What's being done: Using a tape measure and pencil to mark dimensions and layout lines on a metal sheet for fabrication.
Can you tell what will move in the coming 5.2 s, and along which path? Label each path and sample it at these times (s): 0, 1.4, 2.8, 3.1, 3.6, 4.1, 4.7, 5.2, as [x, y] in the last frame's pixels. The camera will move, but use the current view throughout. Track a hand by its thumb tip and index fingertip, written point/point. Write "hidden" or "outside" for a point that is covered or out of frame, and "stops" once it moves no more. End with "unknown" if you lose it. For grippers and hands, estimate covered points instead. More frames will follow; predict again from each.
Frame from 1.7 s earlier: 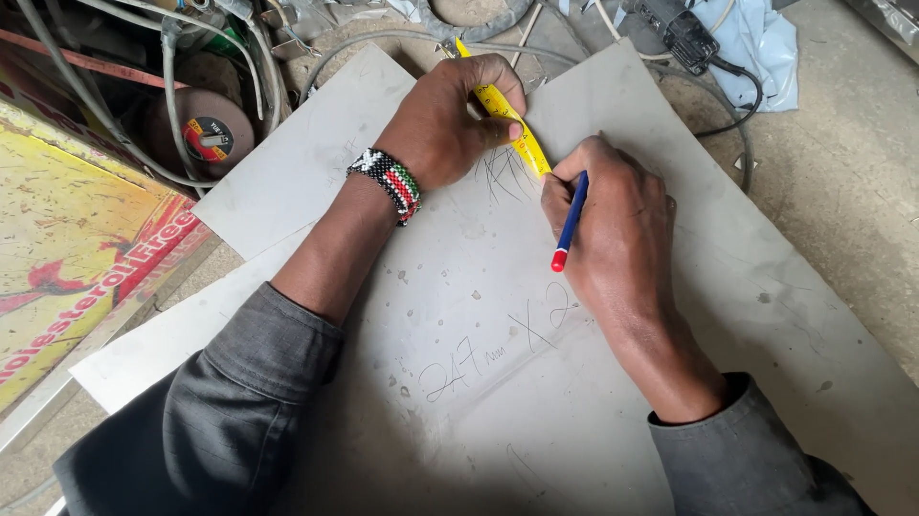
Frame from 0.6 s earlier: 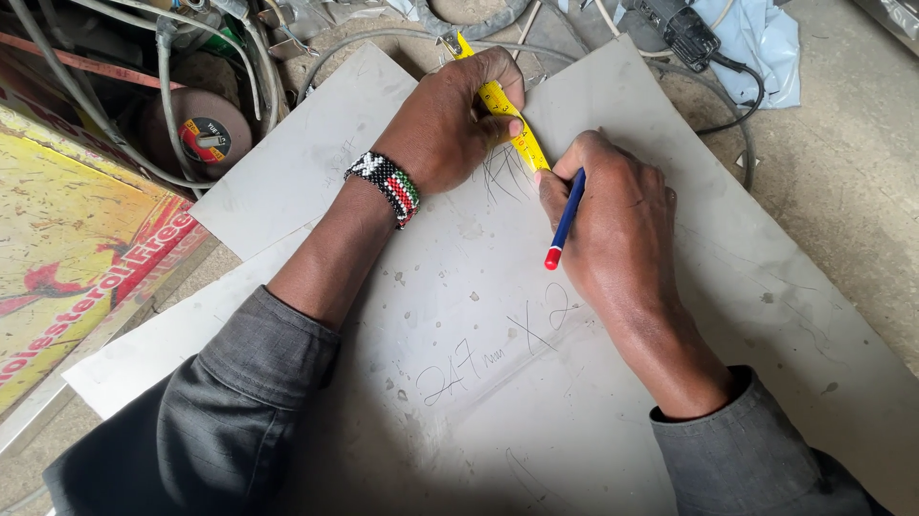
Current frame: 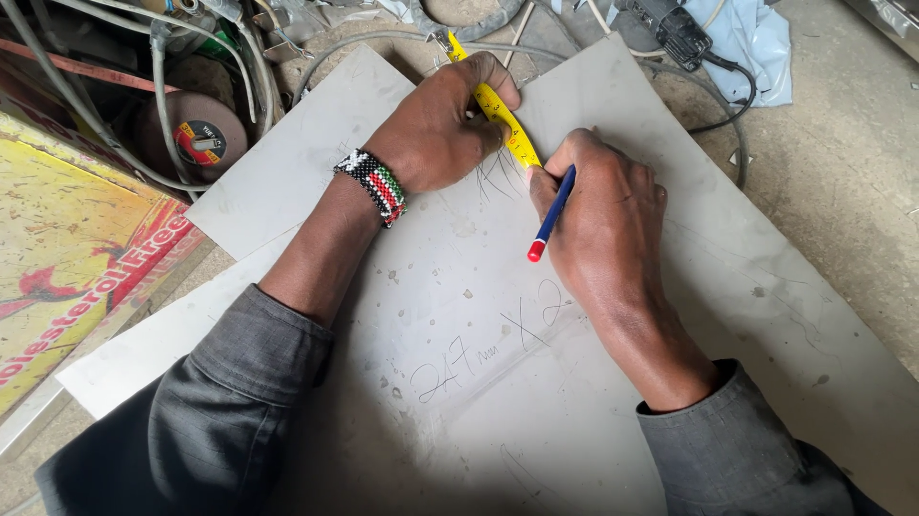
yellow tape measure: [517, 138] [541, 177] [511, 137] [510, 136] [511, 135] [508, 128] [552, 199] [561, 206]
blue pencil with red end: [557, 206] [621, 254] [551, 177] [550, 176] [550, 178] [550, 178] [628, 290] [628, 250]
left hand: [501, 126]/[512, 109] [497, 129]/[510, 115] [492, 133]/[506, 121] [492, 130]/[506, 117] [496, 128]/[508, 113] [519, 151]/[519, 136] [514, 147]/[521, 142] [516, 149]/[524, 141]
right hand: [540, 173]/[559, 189] [577, 236]/[592, 247] [527, 166]/[546, 176] [520, 161]/[546, 176] [519, 161]/[548, 180] [520, 158]/[548, 180] [594, 264]/[594, 270] [581, 241]/[609, 252]

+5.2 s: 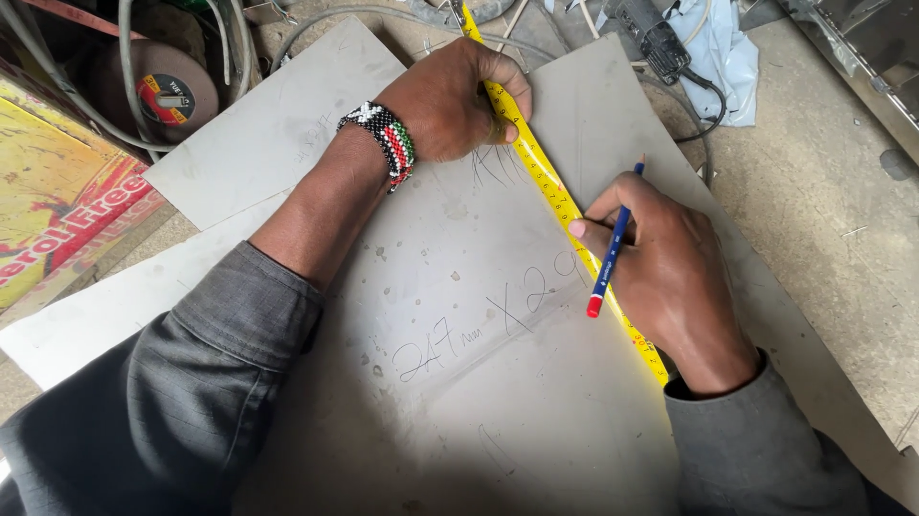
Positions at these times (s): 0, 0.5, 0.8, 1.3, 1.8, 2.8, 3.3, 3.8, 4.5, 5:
yellow tape measure: [554, 193] [540, 169] [531, 156] [527, 147] [526, 148] [525, 144] [525, 146] [532, 147] [576, 222] [585, 227]
blue pencil with red end: [616, 241] [581, 219] [570, 191] [568, 184] [569, 187] [568, 188] [566, 188] [568, 187] [648, 299] [649, 286]
left hand: [513, 134]/[523, 126] [511, 132]/[521, 124] [510, 134]/[522, 124] [512, 130]/[521, 123] [498, 116]/[520, 70] [498, 114]/[522, 76] [500, 114]/[520, 76] [520, 159]/[519, 76] [520, 161]/[512, 135] [524, 159]/[516, 126]
right hand: [571, 228]/[598, 241] [543, 193]/[589, 221] [531, 176]/[564, 193] [530, 174]/[553, 187] [532, 174]/[557, 190] [533, 174]/[558, 190] [533, 172]/[557, 190] [533, 170]/[563, 192] [610, 285]/[622, 299] [614, 284]/[636, 296]

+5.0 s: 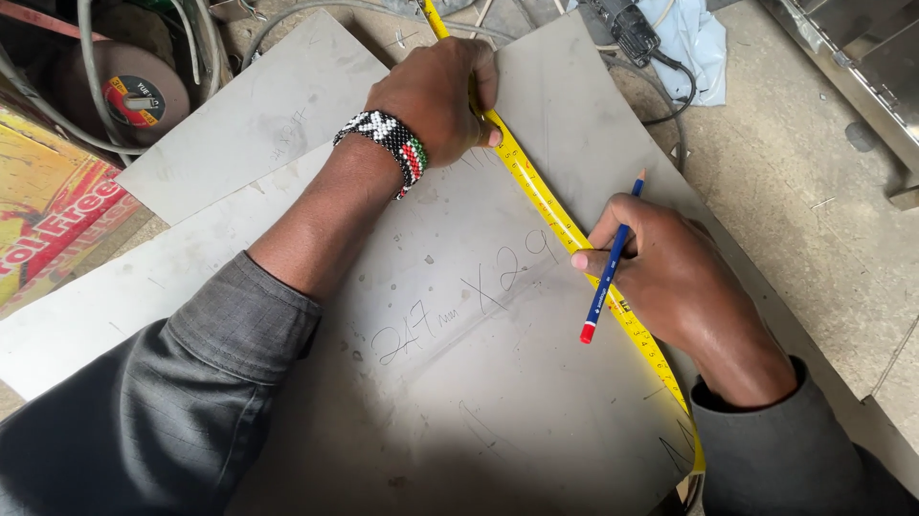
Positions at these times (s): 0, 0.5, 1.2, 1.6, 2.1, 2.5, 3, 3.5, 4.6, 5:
yellow tape measure: [550, 208] [573, 231] [598, 266] [617, 301] [618, 307] stops
blue pencil with red end: [612, 261] [614, 261] [651, 300] [722, 446] outside outside outside [778, 505] [769, 479] [773, 470]
left hand: [490, 145]/[479, 112] [545, 137]/[545, 93] [553, 232]/[578, 245] [552, 230]/[579, 251] [561, 243]/[580, 252] [565, 252]/[579, 255] [559, 249]/[575, 260] [558, 253]/[574, 269] [562, 254]/[575, 270] [565, 251]/[578, 268]
right hand: [579, 261]/[600, 271] [584, 262]/[608, 271] [610, 302]/[625, 297] [695, 441]/[692, 415] [787, 480]/[789, 413] [734, 441]/[733, 445] [708, 434]/[691, 429] [699, 421]/[694, 421] [696, 410]/[681, 408] [695, 408]/[678, 406]

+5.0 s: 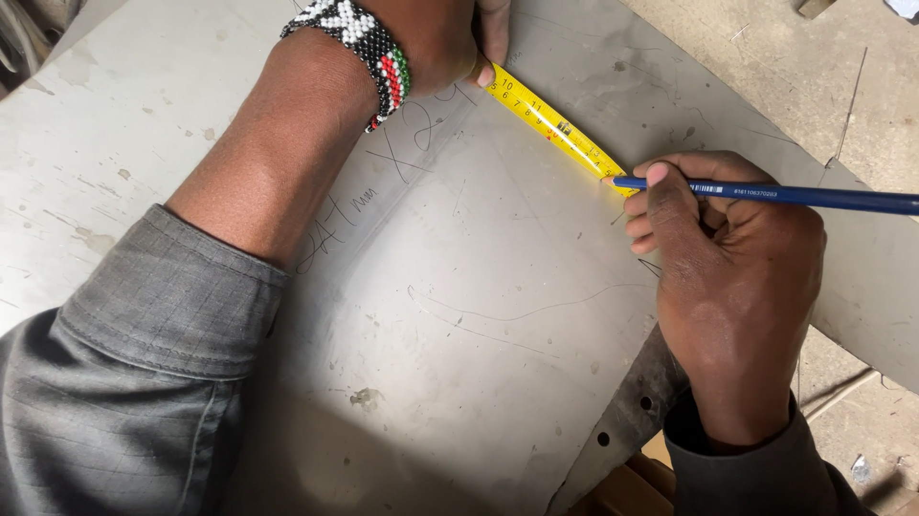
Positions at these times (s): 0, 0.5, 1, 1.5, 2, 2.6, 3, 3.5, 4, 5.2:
yellow tape measure: [554, 128] [555, 127] [552, 125] [559, 124] [559, 125] [567, 125] [597, 164] [616, 174] [609, 170] [603, 170]
blue pencil with red end: [761, 192] [777, 186] [759, 182] [765, 148] [784, 202] [670, 248] [652, 248] [730, 247] [779, 213] [759, 203]
left hand: [473, 75]/[492, 88] [461, 66]/[480, 82] [472, 62]/[494, 73] [492, 56]/[517, 63] [507, 53]/[537, 57] [535, 82]/[571, 81] [590, 143]/[617, 163] [561, 138]/[602, 168] stops
right hand: [657, 166]/[640, 179] [700, 148]/[667, 166] [662, 153]/[642, 172] [675, 176]/[642, 208] [725, 163]/[704, 182] [626, 183]/[660, 159] [627, 176]/[651, 156] [663, 165]/[681, 150] [689, 172]/[680, 180] [687, 173]/[671, 187]

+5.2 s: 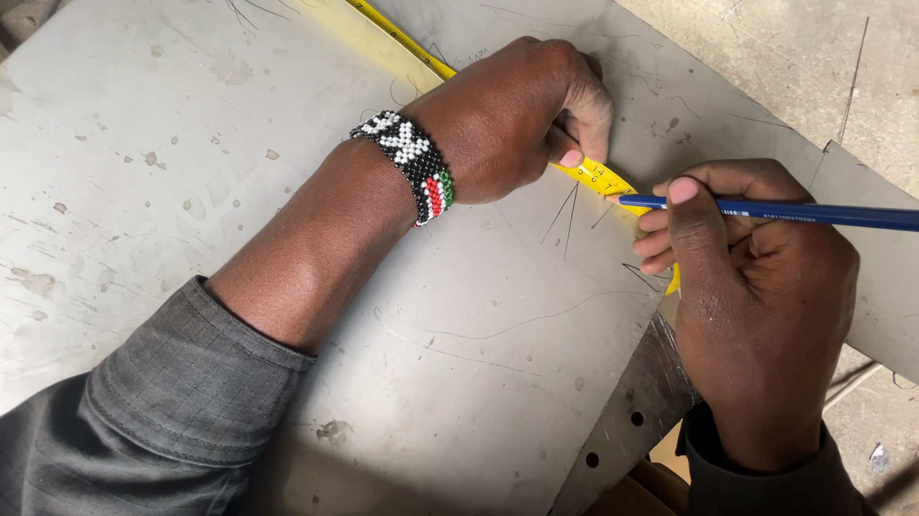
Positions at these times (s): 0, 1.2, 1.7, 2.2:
blue pencil with red end: [765, 209] [775, 203] [779, 226] [775, 225]
right hand: [683, 178]/[666, 193] [685, 189]/[657, 210] [707, 188]/[674, 206] [696, 189]/[669, 208]

